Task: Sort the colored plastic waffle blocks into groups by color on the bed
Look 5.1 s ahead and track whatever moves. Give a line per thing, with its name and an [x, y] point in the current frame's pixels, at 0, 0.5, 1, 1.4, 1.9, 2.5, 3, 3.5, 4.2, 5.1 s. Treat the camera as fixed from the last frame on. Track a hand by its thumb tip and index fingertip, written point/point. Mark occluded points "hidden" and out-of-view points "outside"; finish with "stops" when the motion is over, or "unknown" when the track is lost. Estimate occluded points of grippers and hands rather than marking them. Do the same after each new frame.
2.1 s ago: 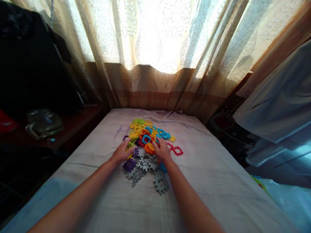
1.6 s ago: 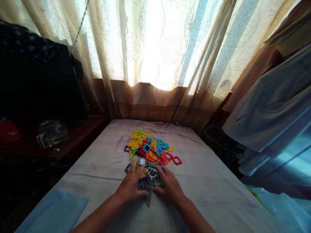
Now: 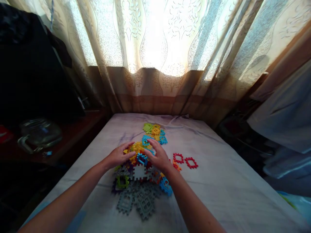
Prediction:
pile of colored waffle blocks: [141, 170] [141, 157] [139, 153] [138, 159] [137, 163] [135, 152] [134, 152] [136, 156] [141, 158] [135, 158]
red frame waffle block: [191, 163] [191, 163] [191, 163] [191, 163] [191, 163] [190, 161] hidden hidden [178, 160] hidden
left hand: [135, 153]/[134, 143] [136, 187]/[135, 161] [135, 167]/[130, 152] [133, 158]/[129, 148] [132, 221]/[130, 177] [124, 166]/[120, 153] [116, 134]/[115, 132] [123, 136]/[123, 135] [142, 123]/[138, 120] [106, 143]/[109, 142]
right hand: [145, 152]/[146, 140] [150, 173]/[151, 152] [156, 129]/[159, 126] [140, 139]/[141, 135] [149, 220]/[150, 179] [182, 155]/[184, 150] [153, 134]/[154, 130] [142, 134]/[143, 133] [174, 138]/[170, 139] [159, 156]/[161, 151]

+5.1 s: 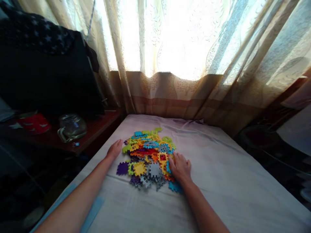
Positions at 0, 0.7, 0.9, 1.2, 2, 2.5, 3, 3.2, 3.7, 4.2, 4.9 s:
pile of colored waffle blocks: [147, 158] [144, 159] [142, 160] [142, 162] [166, 170] [166, 170] [168, 168] [168, 169] [168, 150] stops
blue frame waffle block: hidden hidden hidden hidden hidden hidden hidden hidden hidden [189, 168] [180, 178]
left hand: [122, 140]/[124, 140] [118, 139]/[121, 139] [117, 139]/[121, 139] [127, 140]/[128, 139] [161, 141]/[162, 138] [156, 132]/[155, 131] [156, 159]/[154, 147] [141, 204]/[143, 166] [158, 173]/[154, 152] [150, 155]/[144, 146] [148, 189]/[148, 178]
right hand: [171, 159]/[174, 154] [176, 160]/[180, 155] [156, 156]/[160, 151] [163, 157]/[165, 152] [194, 164]/[191, 159] [194, 163]/[190, 159] [191, 169]/[190, 160] [175, 216]/[180, 180] [165, 171]/[172, 152] [194, 155]/[195, 152] [190, 192]/[183, 178]

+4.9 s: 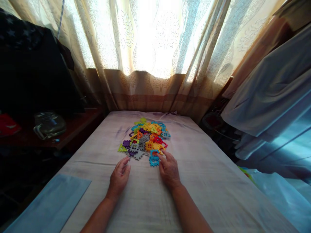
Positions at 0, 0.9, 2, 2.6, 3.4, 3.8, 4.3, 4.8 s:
blue frame waffle block: [155, 154] [151, 158] [154, 157] [150, 152] [147, 155] stops
gray window waffle block: hidden [138, 154] [141, 155] [145, 157] [173, 153] [179, 155] stops
left hand: [129, 164]/[130, 158] [129, 164]/[133, 160] [141, 159]/[139, 147] [143, 164]/[143, 150] [152, 171]/[155, 164] [147, 169]/[149, 166] [145, 169]/[148, 161] [144, 168]/[147, 161]
right hand: [161, 161]/[157, 153] [156, 162]/[153, 158] [161, 156]/[158, 154] [156, 159]/[155, 157] [178, 153]/[177, 151] [184, 153]/[184, 151] [152, 139]/[150, 136] [149, 137]/[147, 136]

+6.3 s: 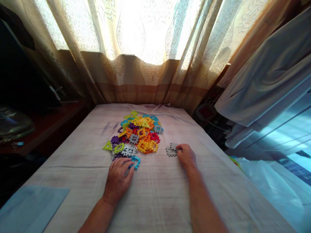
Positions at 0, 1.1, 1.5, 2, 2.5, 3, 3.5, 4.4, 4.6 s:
gray waffle block: [131, 151] [130, 150] [148, 139] [176, 141] [175, 144] [173, 146] [173, 146] hidden hidden
light gray waffle block: [126, 151] [126, 151] [126, 151] [126, 151] [126, 151] [125, 154] [141, 141] [171, 146] [171, 146]
left hand: [133, 167]/[134, 163] [114, 156]/[117, 155] [114, 156]/[117, 155] [115, 156]/[117, 155] [115, 157]/[118, 153] [117, 159]/[119, 152] [117, 159]/[115, 152] [116, 160]/[118, 154] [118, 160]/[119, 160]
right hand: [181, 151]/[176, 149] [130, 156]/[129, 152] [150, 138]/[147, 136] [177, 140]/[175, 139] [166, 141]/[163, 141] [125, 159]/[125, 151] [144, 145]/[144, 140] [134, 153]/[131, 149] [128, 161]/[127, 161]

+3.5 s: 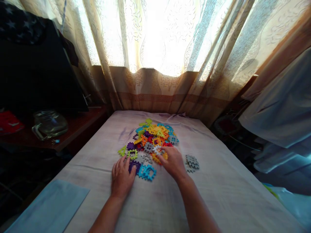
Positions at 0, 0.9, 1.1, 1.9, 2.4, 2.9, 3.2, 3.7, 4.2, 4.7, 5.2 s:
light gray waffle block: [157, 150] [190, 160] [190, 160] [190, 160] hidden hidden hidden hidden hidden hidden hidden
solid gray waffle block: [141, 158] [141, 158] [140, 163] [138, 160] [190, 159] [191, 160] [191, 160] [191, 160] [191, 160] [191, 160] hidden
gray frame waffle block: hidden hidden hidden hidden hidden hidden [127, 162] [127, 162] [131, 158] [135, 157] [192, 157]
left hand: [132, 166]/[130, 158] [132, 167]/[133, 161] [133, 167]/[134, 167] [128, 162]/[129, 160] [128, 162]/[130, 160] [128, 163]/[130, 160] [123, 163]/[124, 156] [120, 162]/[121, 154] [119, 161]/[120, 154] [121, 161]/[121, 154] [137, 167]/[133, 156]
right hand: [160, 155]/[160, 150] [150, 162]/[146, 157] [144, 169]/[142, 170] [140, 165]/[140, 160] [190, 160]/[190, 155] [173, 154]/[171, 151] [147, 164]/[144, 162] [134, 161]/[131, 158] [131, 162]/[131, 160] [142, 161]/[138, 159] [199, 158]/[194, 155]

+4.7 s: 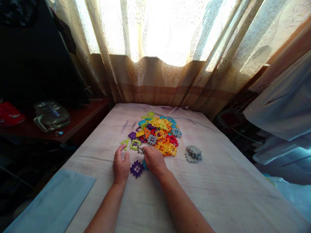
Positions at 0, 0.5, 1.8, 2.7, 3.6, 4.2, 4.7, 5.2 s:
pile of colored waffle blocks: [155, 135] [155, 135] [155, 135] [155, 135] [155, 135] [152, 141] stops
gray frame waffle block: [139, 148] [195, 148] [199, 149] [199, 149] [199, 149] hidden hidden hidden
gray lattice waffle block: [152, 140] [152, 140] [154, 138] [186, 146] [194, 150] stops
left hand: [126, 152]/[125, 146] [141, 158]/[137, 147] [135, 155]/[135, 148] [134, 154]/[134, 148] [127, 151]/[128, 145] stops
right hand: [146, 152]/[142, 150] [202, 149]/[197, 147] [157, 143]/[157, 138] [184, 145]/[182, 142] [138, 157]/[136, 147] [153, 154]/[151, 158] [147, 142]/[148, 138] [152, 144]/[150, 141]

